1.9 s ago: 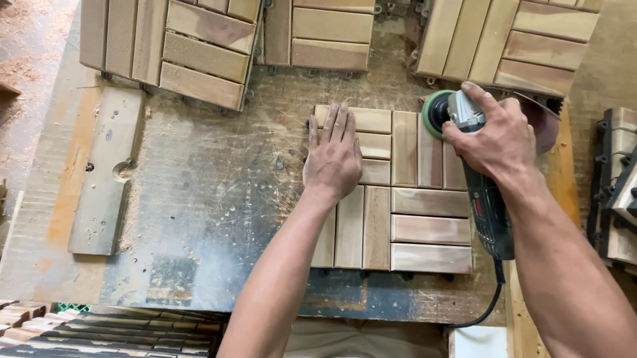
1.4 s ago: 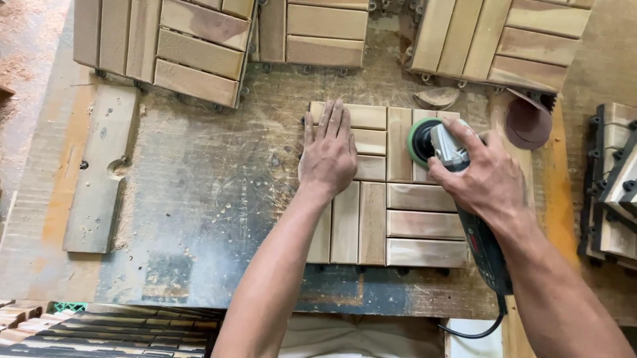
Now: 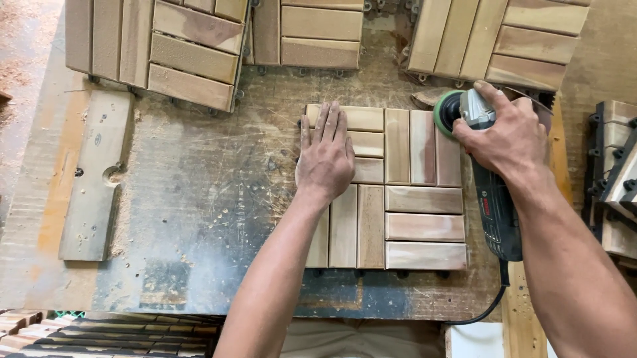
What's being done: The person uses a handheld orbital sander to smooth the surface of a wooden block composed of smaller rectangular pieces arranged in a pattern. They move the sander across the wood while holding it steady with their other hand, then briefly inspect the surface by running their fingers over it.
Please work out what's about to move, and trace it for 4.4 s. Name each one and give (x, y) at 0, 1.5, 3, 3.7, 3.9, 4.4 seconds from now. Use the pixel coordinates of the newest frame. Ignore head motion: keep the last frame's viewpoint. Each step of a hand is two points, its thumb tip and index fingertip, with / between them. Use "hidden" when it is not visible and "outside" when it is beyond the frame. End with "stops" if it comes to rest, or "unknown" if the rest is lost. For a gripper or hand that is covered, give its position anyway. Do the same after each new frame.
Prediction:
corded sander with green pad: (488, 175) (483, 166) (497, 252) (441, 253) (453, 250) (490, 272)
right hand: (458, 120)/(481, 81) (455, 111)/(479, 75) (459, 200)/(477, 155) (398, 206)/(415, 157) (411, 200)/(428, 152) (454, 211)/(477, 169)

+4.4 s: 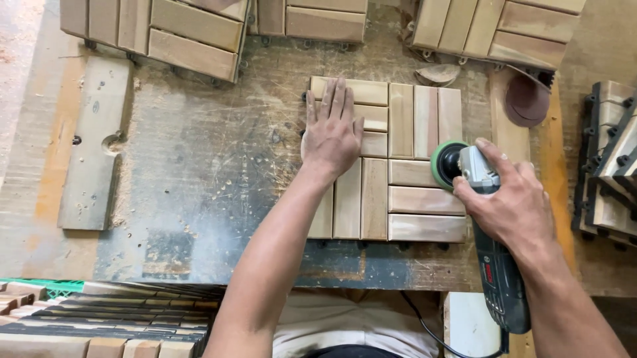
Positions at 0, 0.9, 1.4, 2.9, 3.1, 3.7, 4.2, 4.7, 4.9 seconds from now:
corded sander with green pad: (492, 237) (388, 200) (370, 180) (376, 150) (363, 148) (378, 136) (430, 153) (493, 226) (472, 238)
left hand: (363, 120)/(350, 88) (325, 187)/(303, 154) (320, 186)/(303, 156) (342, 186)/(326, 161) (342, 185)/(324, 160) (342, 186)/(325, 160) (348, 187)/(323, 158) (346, 249)/(309, 169) (348, 248)/(305, 171)
right hand: (458, 179)/(481, 138) (341, 154)/(352, 109) (321, 141)/(330, 97) (329, 101)/(344, 59) (315, 99)/(329, 58) (334, 88)/(348, 46) (395, 96)/(418, 56) (466, 163)/(492, 126) (435, 182)/(458, 140)

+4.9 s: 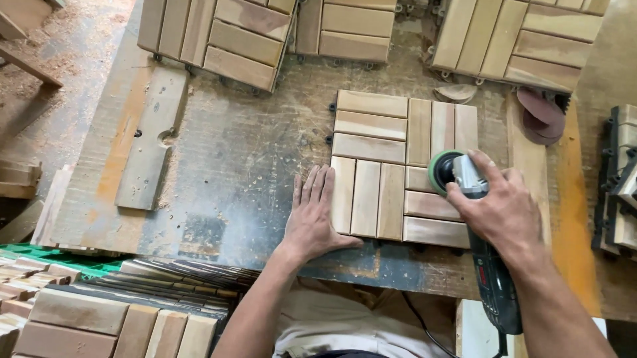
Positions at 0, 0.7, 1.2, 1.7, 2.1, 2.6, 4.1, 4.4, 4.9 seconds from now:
corded sander with green pad: (484, 241) (445, 228) (445, 269) (448, 216) (422, 272) (401, 231) (408, 215) (458, 221) (504, 274)
left hand: (364, 248)/(329, 172) (356, 244)/(329, 171) (347, 168)/(340, 139) (343, 141)/(336, 128) (345, 142)/(345, 124) (325, 128)/(339, 122) (326, 130)/(332, 113) (343, 143)/(343, 120) (350, 156)/(339, 129)
right hand: (449, 186)/(472, 150) (401, 189)/(413, 143) (403, 245)/(405, 190) (407, 183)/(420, 139) (380, 253)/(377, 199) (359, 206)/(364, 155) (361, 177)/(373, 131) (418, 169)/(438, 129) (470, 218)/(495, 181)

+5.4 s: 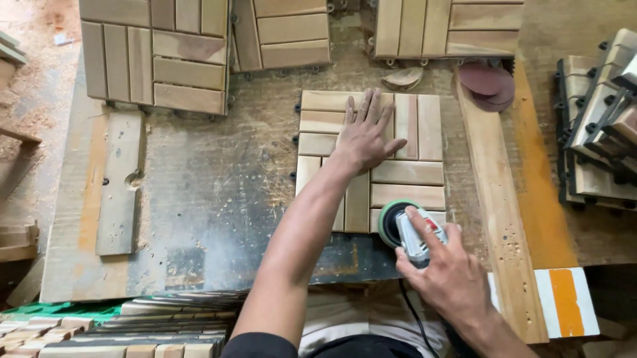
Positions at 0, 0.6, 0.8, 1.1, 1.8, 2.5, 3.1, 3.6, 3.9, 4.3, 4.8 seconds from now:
corded sander with green pad: (440, 288) (468, 254) (445, 228) (410, 220) (453, 212) (426, 182) (357, 182) (426, 175) (462, 175) (438, 165) (372, 163)
square slatted wooden deck tile: (370, 160) (350, 177) (345, 193) (347, 201) (349, 207) (373, 188) (374, 188) (375, 186) (373, 186) stops
left hand: (405, 139)/(392, 102) (370, 122)/(340, 106) (338, 135)/(310, 127) (317, 161)/(293, 139) (329, 288)/(289, 203) (362, 273)/(325, 218) (369, 271)/(329, 219) (359, 204)/(323, 174) (355, 199)/(320, 168) stops
right hand: (397, 255)/(411, 207) (429, 202)/(449, 160) (404, 177)/(421, 139) (364, 180)/(372, 143) (408, 163)/(423, 123) (383, 135)/(397, 96) (303, 144)/(314, 102) (386, 128)/(404, 90) (429, 125)/(453, 91) (404, 114)/(427, 82) (331, 121)/(346, 85)

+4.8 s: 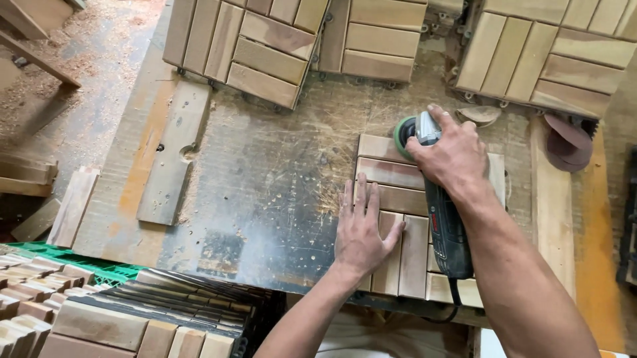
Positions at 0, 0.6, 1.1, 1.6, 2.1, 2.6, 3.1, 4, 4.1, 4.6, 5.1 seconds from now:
corded sander with green pad: (439, 195) (403, 201) (462, 206) (524, 236) (499, 245) (415, 234) (409, 252) (496, 278) (512, 278) (527, 280) (491, 264)
left hand: (406, 225)/(377, 186) (386, 224)/(365, 181) (387, 223)/(372, 184) (386, 221)/(367, 181) (385, 221)/(362, 181) (360, 220)/(341, 180) (357, 218)/(330, 182) (374, 220)/(352, 183) (374, 220)/(354, 183) (377, 221)/(359, 184) (374, 218)/(352, 183)
right hand: (409, 142)/(431, 109) (366, 149)/(383, 112) (432, 153)/(457, 119) (506, 177)/(534, 149) (471, 186)/(503, 155) (377, 184)/(394, 145) (367, 204)/(379, 162) (461, 217)/(485, 180) (479, 217)/(504, 183) (506, 215)/(540, 189) (465, 201)/(495, 173)

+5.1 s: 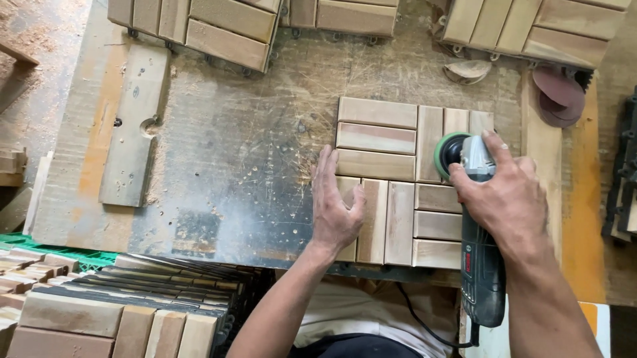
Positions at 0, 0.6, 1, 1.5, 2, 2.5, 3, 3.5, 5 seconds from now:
corded sander with green pad: (481, 229) (400, 217) (396, 218) (466, 218) (519, 219) (449, 198) (391, 194) (410, 193) (524, 202)
left hand: (358, 188)/(334, 151) (339, 195)/(299, 156) (338, 190)/(302, 155) (339, 191)/(306, 154) (341, 191)/(313, 152) (340, 191)/(312, 152) (340, 195)/(310, 152) (355, 190)/(329, 148) (381, 172)/(362, 133)
right hand: (454, 163)/(487, 131) (355, 166)/(376, 118) (349, 167)/(368, 117) (432, 157)/(464, 120) (503, 159)/(538, 127) (418, 140)/(450, 101) (351, 147)/(370, 102) (372, 146)/(391, 101) (568, 149)/(538, 151)

